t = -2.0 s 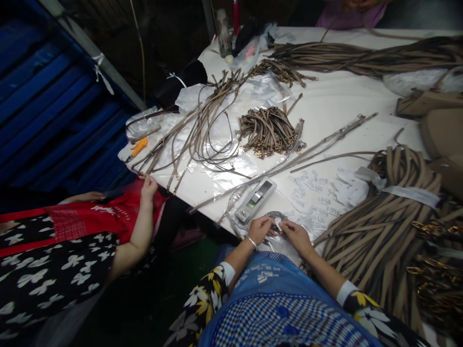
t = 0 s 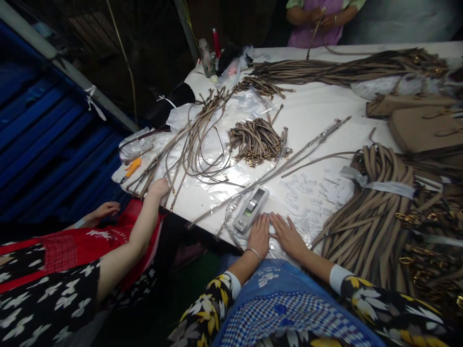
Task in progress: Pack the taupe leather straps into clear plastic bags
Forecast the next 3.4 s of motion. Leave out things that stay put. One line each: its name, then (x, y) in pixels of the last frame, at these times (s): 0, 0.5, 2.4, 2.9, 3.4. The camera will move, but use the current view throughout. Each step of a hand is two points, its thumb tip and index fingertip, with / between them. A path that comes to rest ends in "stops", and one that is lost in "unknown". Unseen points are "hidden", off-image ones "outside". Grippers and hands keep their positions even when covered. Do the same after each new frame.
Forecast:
left hand: (270, 234)/(269, 217) (264, 234)/(260, 222) (286, 233)/(281, 230) (260, 230)/(261, 228) (243, 206)/(244, 202)
right hand: (274, 232)/(269, 218) (272, 227)/(270, 222) outside (278, 170)/(279, 170) (276, 158)/(272, 161)

